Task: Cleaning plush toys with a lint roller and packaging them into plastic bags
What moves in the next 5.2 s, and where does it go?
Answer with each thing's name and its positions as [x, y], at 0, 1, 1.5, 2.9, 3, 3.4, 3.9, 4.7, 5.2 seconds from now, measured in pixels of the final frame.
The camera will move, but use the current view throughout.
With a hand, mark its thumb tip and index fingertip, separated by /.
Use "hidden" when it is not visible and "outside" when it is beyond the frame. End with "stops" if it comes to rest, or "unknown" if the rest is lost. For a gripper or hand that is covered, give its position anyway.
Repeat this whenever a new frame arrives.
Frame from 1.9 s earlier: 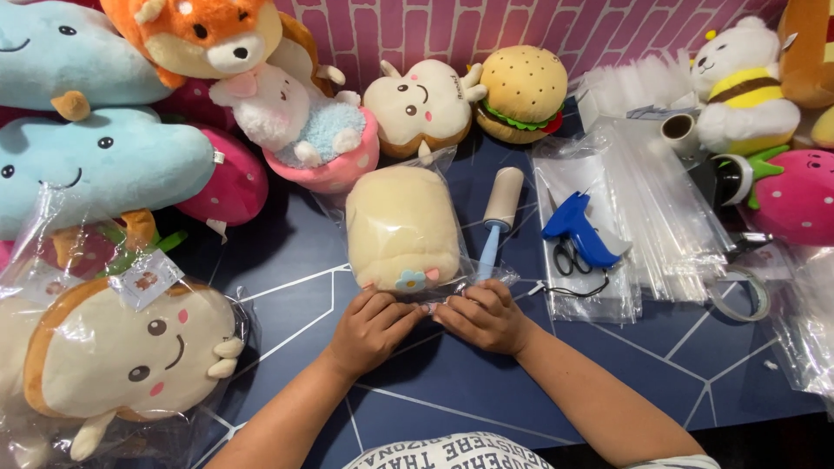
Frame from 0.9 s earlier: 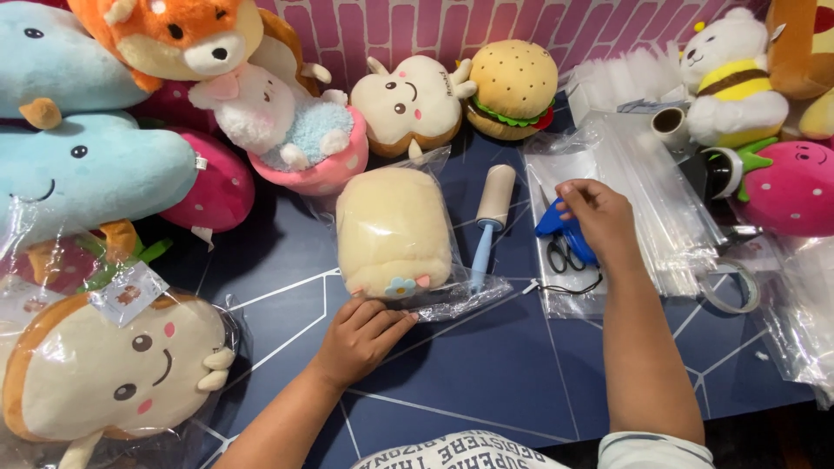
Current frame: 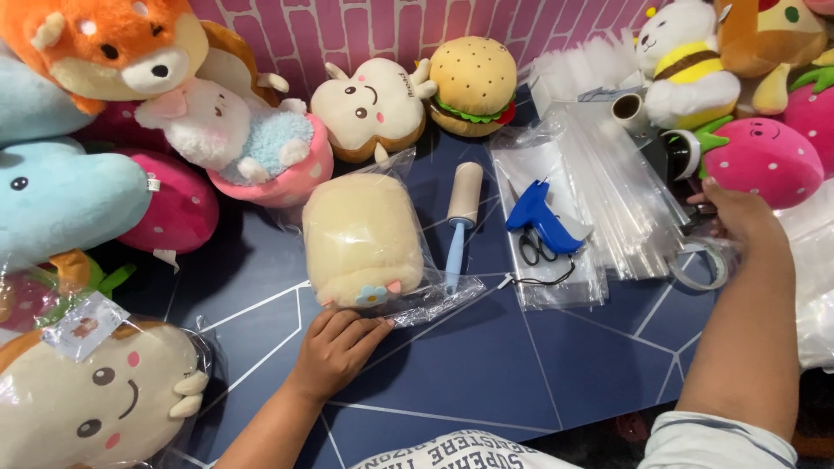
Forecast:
left hand: [378, 326]/[389, 324] [380, 323]/[386, 325] [383, 325]/[382, 329] [377, 333]/[383, 326] [376, 333]/[382, 326] [379, 327]/[380, 322] [377, 330]/[382, 327] [376, 334]/[386, 325] [307, 273]/[286, 252]
right hand: [707, 176]/[690, 202] [713, 214]/[708, 219] [715, 225]/[744, 239] [406, 311]/[380, 300] [406, 311]/[378, 298] [404, 311]/[368, 294] [397, 306]/[390, 285] [407, 293]/[424, 276] [433, 260]/[430, 227]

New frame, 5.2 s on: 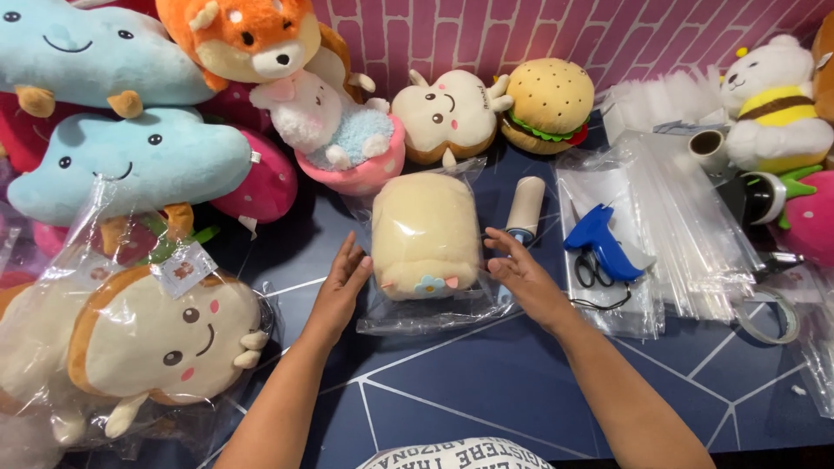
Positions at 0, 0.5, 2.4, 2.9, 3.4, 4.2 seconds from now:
cream plush with blue flower in clear bag: [425, 237] [412, 259] [225, 253] [220, 247] stops
large toast plush in clear bag: [165, 334] [165, 334] [167, 381] [144, 367] [151, 370] [151, 370]
left hand: [372, 255]/[353, 235] [343, 292]/[348, 261] [175, 423]/outside [164, 419]/outside [323, 389]/[306, 401] [406, 272]/[410, 255]
right hand: [491, 262]/[489, 232] [503, 261]/[474, 245] [282, 298]/[298, 223] [280, 305]/[298, 222] [344, 305]/[346, 240] [430, 323]/[425, 309]

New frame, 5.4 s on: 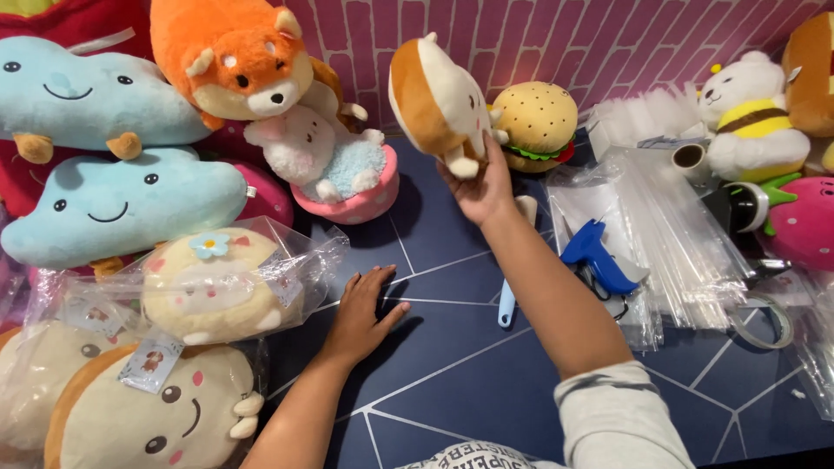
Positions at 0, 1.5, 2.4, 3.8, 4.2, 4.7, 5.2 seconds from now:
small toast plush labeled Bread: [440, 104] [394, 314] [420, 331] [446, 306] [453, 299] [446, 312] [438, 323]
hamburger plush: [534, 125] [419, 133] stops
left hand: [408, 308]/[394, 267] [353, 330]/[359, 302] [407, 340]/[379, 291] [397, 323]/[393, 302] [399, 319]/[394, 306] [406, 345]/[388, 291] [437, 352]/[416, 324]
right hand: [484, 130]/[465, 142] [420, 170]/[435, 113] [488, 304]/[489, 287] [487, 308]/[482, 286] [497, 296]/[487, 277] [488, 309]/[480, 288] [452, 358]/[468, 317]

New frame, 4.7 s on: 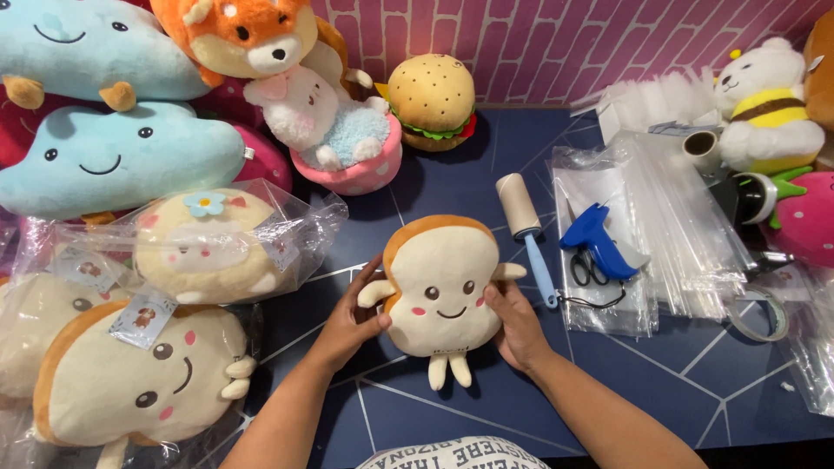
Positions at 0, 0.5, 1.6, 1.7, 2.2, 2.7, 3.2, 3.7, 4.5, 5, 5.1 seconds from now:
small toast plush labeled Bread: [442, 287] [432, 297] [425, 294] [424, 293] [425, 293] [423, 284] stops
lint roller with blue handle: [526, 231] [526, 231] [526, 231] [526, 231] [520, 227] [499, 253] [455, 296] [444, 279] [457, 280] [448, 330] [439, 355]
left hand: [399, 316]/[385, 263] [430, 325]/[411, 297] [410, 313]/[404, 292] [408, 311]/[403, 293] [401, 306]/[401, 291] [392, 285]/[399, 295] [389, 290]/[395, 293] [406, 300]/[407, 292] [392, 296]/[406, 290] [382, 291]/[396, 283] [383, 290]/[396, 283]
right hand: [484, 285]/[477, 265] [445, 332]/[464, 293] [675, 224]/[686, 216] [639, 222]/[644, 213] [519, 268]/[525, 246] [521, 278]/[529, 260] [491, 312]/[485, 292] [484, 304]/[483, 282] [485, 314]/[487, 294] [482, 354]/[482, 332] [480, 363]/[479, 342]

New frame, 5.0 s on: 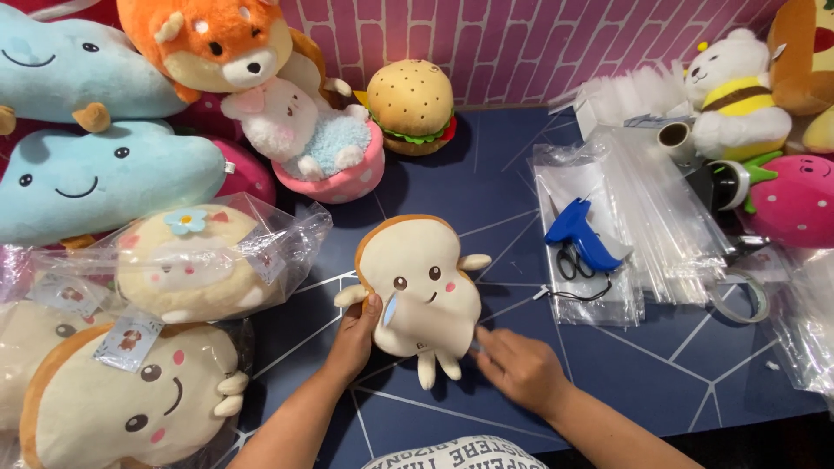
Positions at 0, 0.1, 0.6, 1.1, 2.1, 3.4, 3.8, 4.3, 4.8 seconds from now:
cream plush with blue flower in clear bag: [195, 262] [195, 262] [195, 262] [195, 262] [195, 262] [195, 262] [221, 258] [277, 246] [318, 235]
small toast plush labeled Bread: [417, 285] [416, 285] [410, 282] [412, 281] [429, 294] [439, 294] stops
lint roller with blue handle: [442, 331] [434, 357] [468, 302] [445, 313] [495, 251] [519, 234] [518, 233] stops
left hand: [374, 297]/[387, 288] [375, 296]/[388, 288] [366, 291]/[380, 277] [368, 293]/[379, 280] [384, 296]/[402, 284] [296, 291]/[172, 319] [285, 273]/[198, 296] [308, 275]/[199, 277] [291, 248]/[247, 242]
right hand: [477, 352]/[475, 331] [476, 362]/[472, 341] [494, 334]/[492, 312] [478, 340]/[475, 318] [481, 293]/[498, 285] [473, 294]/[500, 273] stops

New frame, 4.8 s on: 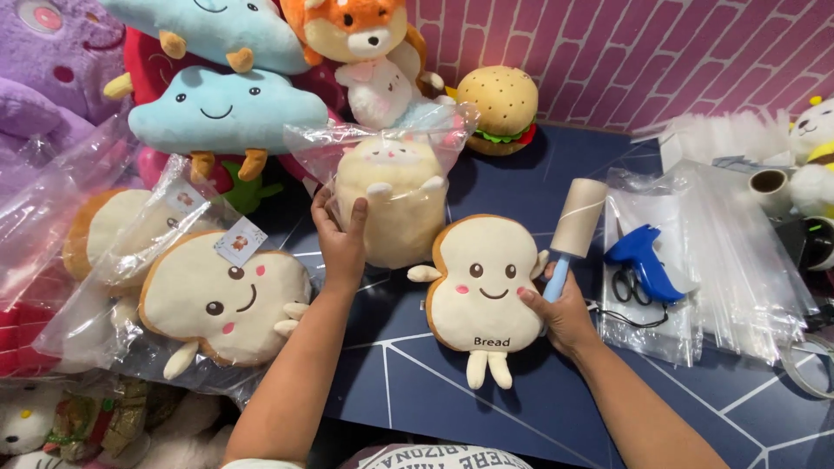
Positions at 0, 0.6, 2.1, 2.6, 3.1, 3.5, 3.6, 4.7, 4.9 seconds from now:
lint roller with blue handle: [572, 238] [571, 239] [563, 268] [515, 327] [534, 265] [537, 269] [503, 328] [514, 344] [502, 331]
left hand: [365, 199]/[328, 189] [368, 203]/[306, 185] [475, 292]/[455, 253] [461, 300]/[447, 252] [467, 307]/[441, 239] [465, 322]/[446, 233] [464, 326]/[444, 232] [455, 288]/[439, 233] [452, 278]/[438, 230]
right hand: [518, 288]/[547, 275] [521, 287]/[549, 275] [592, 287]/[590, 285] [564, 294]/[575, 323] [574, 280]/[581, 312] [578, 284]/[580, 313] [556, 304]/[561, 325] [556, 309]/[570, 328] [550, 313]/[565, 333]

